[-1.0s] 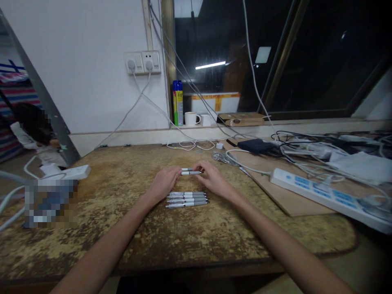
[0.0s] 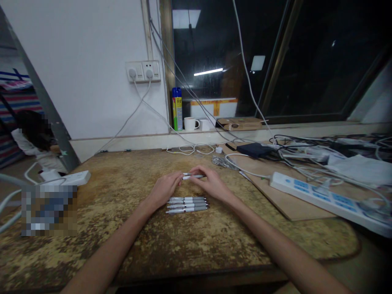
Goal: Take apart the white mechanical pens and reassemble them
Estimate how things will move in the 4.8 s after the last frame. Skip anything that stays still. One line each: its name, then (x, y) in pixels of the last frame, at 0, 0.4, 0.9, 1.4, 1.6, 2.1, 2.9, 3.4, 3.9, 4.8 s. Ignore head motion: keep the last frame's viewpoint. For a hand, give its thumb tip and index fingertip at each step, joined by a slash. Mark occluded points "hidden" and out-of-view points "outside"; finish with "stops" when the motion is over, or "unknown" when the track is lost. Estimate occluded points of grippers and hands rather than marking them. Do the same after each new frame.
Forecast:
white pen barrel: (184, 177) (184, 178) (181, 178) (179, 174) (177, 174) (179, 175) (172, 173) (172, 174) (173, 175) (171, 172)
grey pen grip section: (197, 176) (198, 175) (201, 171) (204, 168) (208, 167) hidden hidden hidden hidden hidden
thin black pen refill: hidden hidden (192, 174) (189, 172) (188, 171) (191, 173) (190, 166) (190, 166) (193, 165) (195, 169)
left hand: (182, 178)/(182, 185) (183, 177)/(181, 187) (182, 176)/(184, 183) (178, 177)/(187, 173) (176, 176)/(185, 172) (179, 177)/(188, 172) (174, 175)/(178, 171) (175, 175)/(179, 172) (176, 177)/(180, 173) (174, 172)/(176, 169)
right hand: (191, 178)/(190, 175) (193, 179)/(192, 176) (197, 174)/(195, 173) (200, 170)/(198, 170) (203, 167)/(201, 168) (199, 171)/(198, 177) (202, 167)/(202, 168) (202, 166)/(202, 168) (207, 163)/(205, 169) (208, 162)/(206, 170)

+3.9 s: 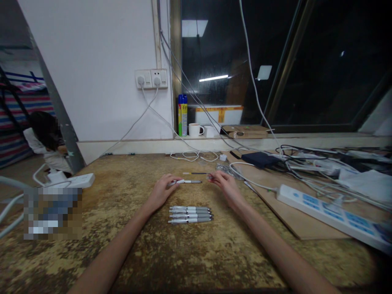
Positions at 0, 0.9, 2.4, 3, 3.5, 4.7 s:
thin black pen refill: (198, 173) (200, 178) (198, 175) (195, 180) (194, 182) (191, 180)
right hand: (212, 172)/(210, 178) (213, 172)/(211, 179) (210, 174)/(209, 177) (204, 179)/(205, 180) (201, 183)/(201, 183) (207, 176)/(205, 175)

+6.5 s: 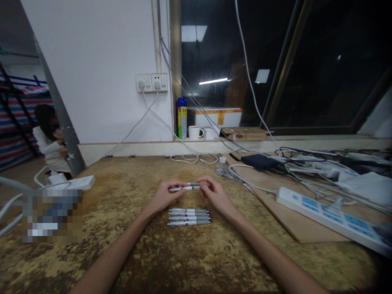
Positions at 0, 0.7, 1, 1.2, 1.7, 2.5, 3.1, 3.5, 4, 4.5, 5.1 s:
white pen barrel: (181, 189) (182, 188) (182, 188) (182, 188) (182, 188) (183, 189) (189, 181) (199, 174) (205, 175) (209, 171) (210, 171)
grey pen grip section: (197, 187) (198, 186) (199, 186) (196, 187) (197, 188) (199, 189) (184, 201) (194, 191) (196, 191) (199, 188) (200, 188)
left hand: (187, 190)/(190, 187) (187, 189)/(190, 187) (187, 189)/(190, 186) (187, 189)/(190, 187) (187, 189)/(190, 187) (188, 193)/(188, 187) (188, 187)/(189, 183) (178, 178)/(181, 176) (178, 179)/(181, 178) stops
right hand: (201, 184)/(197, 183) (202, 185)/(198, 182) (201, 186)/(196, 183) (201, 186)/(196, 184) (201, 185)/(197, 183) (201, 184)/(197, 184) (190, 175)/(186, 176) (201, 158)/(198, 161) (211, 162)/(210, 166) (215, 160)/(212, 162) (218, 158)/(213, 163)

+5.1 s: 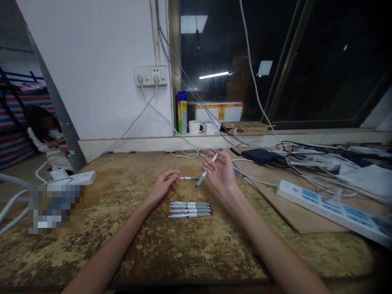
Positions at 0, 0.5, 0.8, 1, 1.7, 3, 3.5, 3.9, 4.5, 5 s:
white pen barrel: (210, 164) (194, 167) (184, 181) (184, 179) (186, 181) (184, 200) stops
grey pen grip section: (200, 181) (205, 185) (203, 184) (202, 184) (199, 183) (201, 200) stops
left hand: (179, 175)/(181, 175) (179, 173)/(181, 171) (183, 176)/(183, 180) (179, 174)/(179, 179) (178, 180)/(178, 181) (185, 179)/(186, 177) (188, 181)/(188, 181) (183, 184)/(185, 183) (184, 183)/(183, 186) (184, 184)/(185, 187)
right hand: (218, 152)/(214, 156) (192, 165)/(191, 161) (182, 180)/(182, 180) (191, 177)/(190, 180) (202, 184)/(199, 182) unknown

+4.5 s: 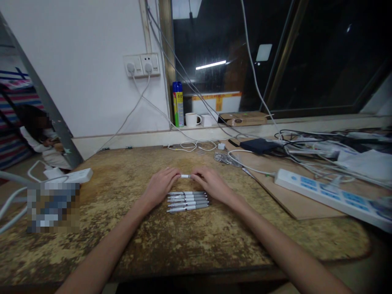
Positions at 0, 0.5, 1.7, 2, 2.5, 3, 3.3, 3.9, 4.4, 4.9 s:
white pen barrel: (183, 176) (183, 176) (182, 176) (182, 177) (182, 177) (179, 175) (179, 175) (174, 172) (174, 173) (164, 169)
grey pen grip section: (192, 176) (195, 176) (196, 173) (198, 174) (196, 176) (198, 171) (199, 167) (211, 165) (205, 171) (210, 167)
thin black pen refill: hidden hidden hidden hidden hidden (190, 174) (189, 171) (185, 169) (186, 171) (192, 163)
left hand: (181, 177)/(181, 179) (180, 177)/(182, 180) (180, 175)/(179, 185) (181, 176)/(181, 185) (181, 177)/(183, 182) (179, 176)/(181, 182) (181, 178)/(187, 173) (175, 175)/(183, 171) (175, 176)/(185, 172) (167, 171)/(173, 162)
right hand: (192, 177)/(191, 178) (190, 178)/(189, 178) (192, 177)/(192, 175) (194, 178)/(193, 177) (191, 174)/(190, 175) (193, 176)/(192, 171) (195, 171)/(195, 167) (204, 164)/(202, 164) (196, 171)/(195, 175) (202, 164)/(201, 168)

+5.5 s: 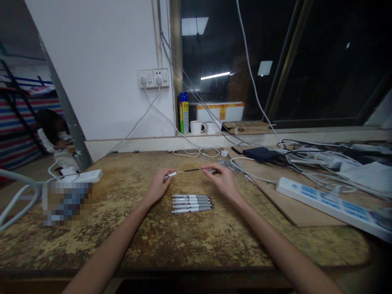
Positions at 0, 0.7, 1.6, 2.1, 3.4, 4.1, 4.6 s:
grey pen grip section: (214, 171) (214, 172) (212, 172) (214, 172) (215, 172) (211, 175) (203, 182)
left hand: (172, 178)/(176, 172) (171, 178)/(175, 173) (171, 178)/(175, 173) (170, 178)/(176, 173) (175, 176)/(180, 172) (179, 179)/(183, 176) (181, 178)/(184, 175)
right hand: (205, 170)/(202, 169) (205, 171)/(203, 170) (205, 171)/(203, 170) (205, 171)/(203, 170) (206, 170)/(204, 173) (201, 174)/(200, 177) (199, 175)/(198, 182)

